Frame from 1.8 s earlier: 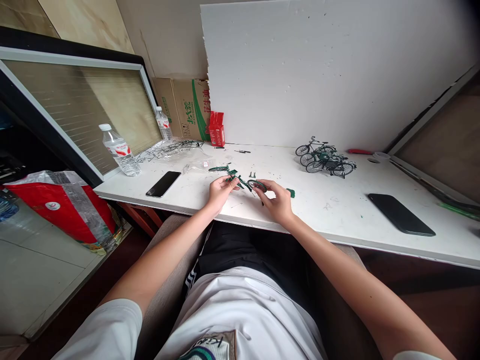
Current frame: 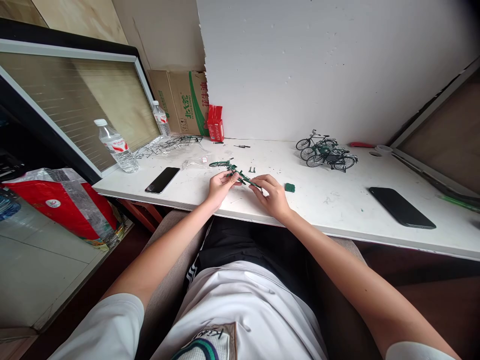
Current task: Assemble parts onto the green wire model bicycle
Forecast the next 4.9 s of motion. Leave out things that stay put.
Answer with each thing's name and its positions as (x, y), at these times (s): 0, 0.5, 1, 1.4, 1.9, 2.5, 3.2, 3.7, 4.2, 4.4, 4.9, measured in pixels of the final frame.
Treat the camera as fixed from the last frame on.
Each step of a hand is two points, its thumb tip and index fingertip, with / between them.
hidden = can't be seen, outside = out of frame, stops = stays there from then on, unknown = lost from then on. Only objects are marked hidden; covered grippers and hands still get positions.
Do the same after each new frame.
left hand: (239, 173)/(237, 174) (242, 175)/(239, 175) (244, 177)/(240, 177) (243, 176)/(239, 177) (244, 179)/(239, 179) stops
right hand: (253, 187)/(248, 183) (255, 184)/(250, 178) (253, 187)/(248, 183) (257, 185)/(250, 180) (256, 185)/(251, 182) (254, 186)/(248, 180) (250, 188)/(248, 181) (252, 187)/(250, 175) stops

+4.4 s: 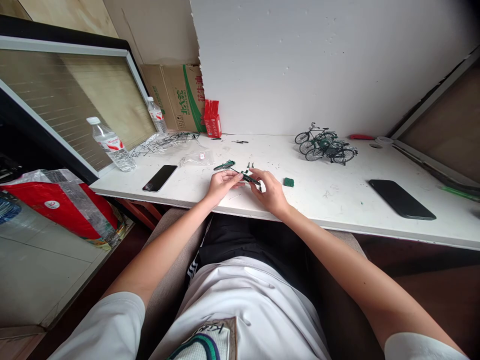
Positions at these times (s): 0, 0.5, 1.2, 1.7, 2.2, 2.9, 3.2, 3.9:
right hand: (253, 183)/(249, 170) (253, 182)/(248, 169) (249, 184)/(248, 180) (251, 181)/(248, 179) (245, 190)/(247, 183) (249, 183)/(247, 181) (251, 182)/(246, 177) (251, 182)/(245, 175)

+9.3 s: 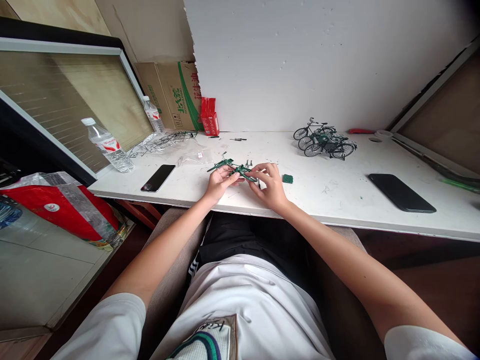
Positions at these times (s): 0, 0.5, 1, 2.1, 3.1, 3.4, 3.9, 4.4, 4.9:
green model bicycle: (234, 168) (234, 168) (234, 168) (239, 160) (236, 163) (235, 163) (235, 164) (243, 165) (251, 164)
left hand: (241, 174)/(235, 171) (243, 177)/(237, 171) (242, 176)/(235, 172) (247, 176)/(240, 164) (244, 174)/(242, 168) (242, 172)/(243, 172) (246, 179)/(242, 172) (250, 187)/(245, 181) (244, 182)/(244, 173)
right hand: (250, 179)/(245, 174) (251, 179)/(247, 176) (253, 177)/(249, 177) (253, 174)/(256, 169) (247, 181)/(249, 177) (247, 178)/(246, 178) (246, 178)/(248, 173) stops

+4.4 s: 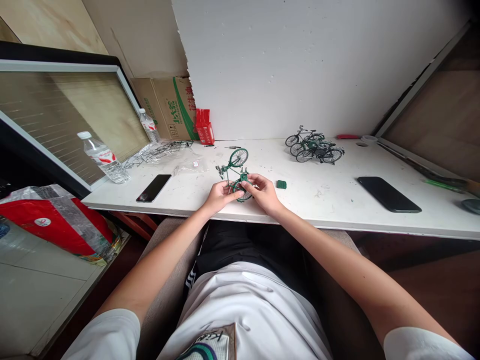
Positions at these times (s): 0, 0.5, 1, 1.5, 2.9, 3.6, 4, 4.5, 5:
green model bicycle: (237, 173) (245, 172) (251, 169) (251, 170) (232, 165) (232, 166) (232, 166) (233, 167) (237, 168)
small spoked model wheel: (241, 190) (239, 188) (240, 181) (239, 182) (227, 179) (227, 179) stops
left hand: (245, 194)/(240, 188) (238, 189)/(238, 180) (234, 181)/(234, 181) (232, 179)/(233, 178) (229, 176)/(229, 178) (230, 177)/(229, 178) (230, 177)/(229, 178) (231, 178)/(230, 178) (234, 181)/(233, 178)
right hand: (243, 183)/(245, 179) (243, 184)/(244, 178) (247, 179)/(247, 171) (245, 180)/(245, 173) (264, 178)/(257, 177) (262, 181)/(260, 181) (257, 187)/(247, 187) (257, 187)/(248, 188) (263, 183)/(257, 185)

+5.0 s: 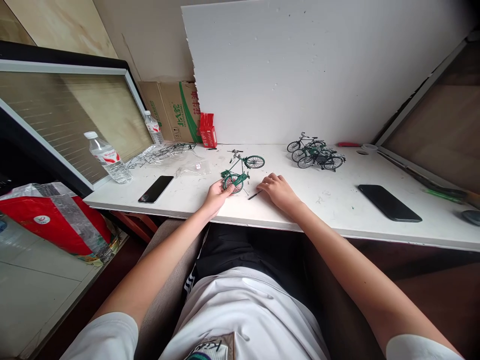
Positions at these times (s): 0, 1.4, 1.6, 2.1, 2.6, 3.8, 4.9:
left hand: (237, 185)/(235, 181) (237, 185)/(236, 183) (237, 185)/(237, 182) (235, 183)/(234, 182) (235, 183)/(233, 182) (236, 183)/(233, 182) (244, 192)/(238, 188)
right hand: (264, 188)/(259, 189) (277, 183)/(271, 176) (272, 183)/(268, 184) (265, 177)/(259, 179) (261, 180)/(258, 181) (256, 185)/(257, 184) (240, 190)/(241, 191)

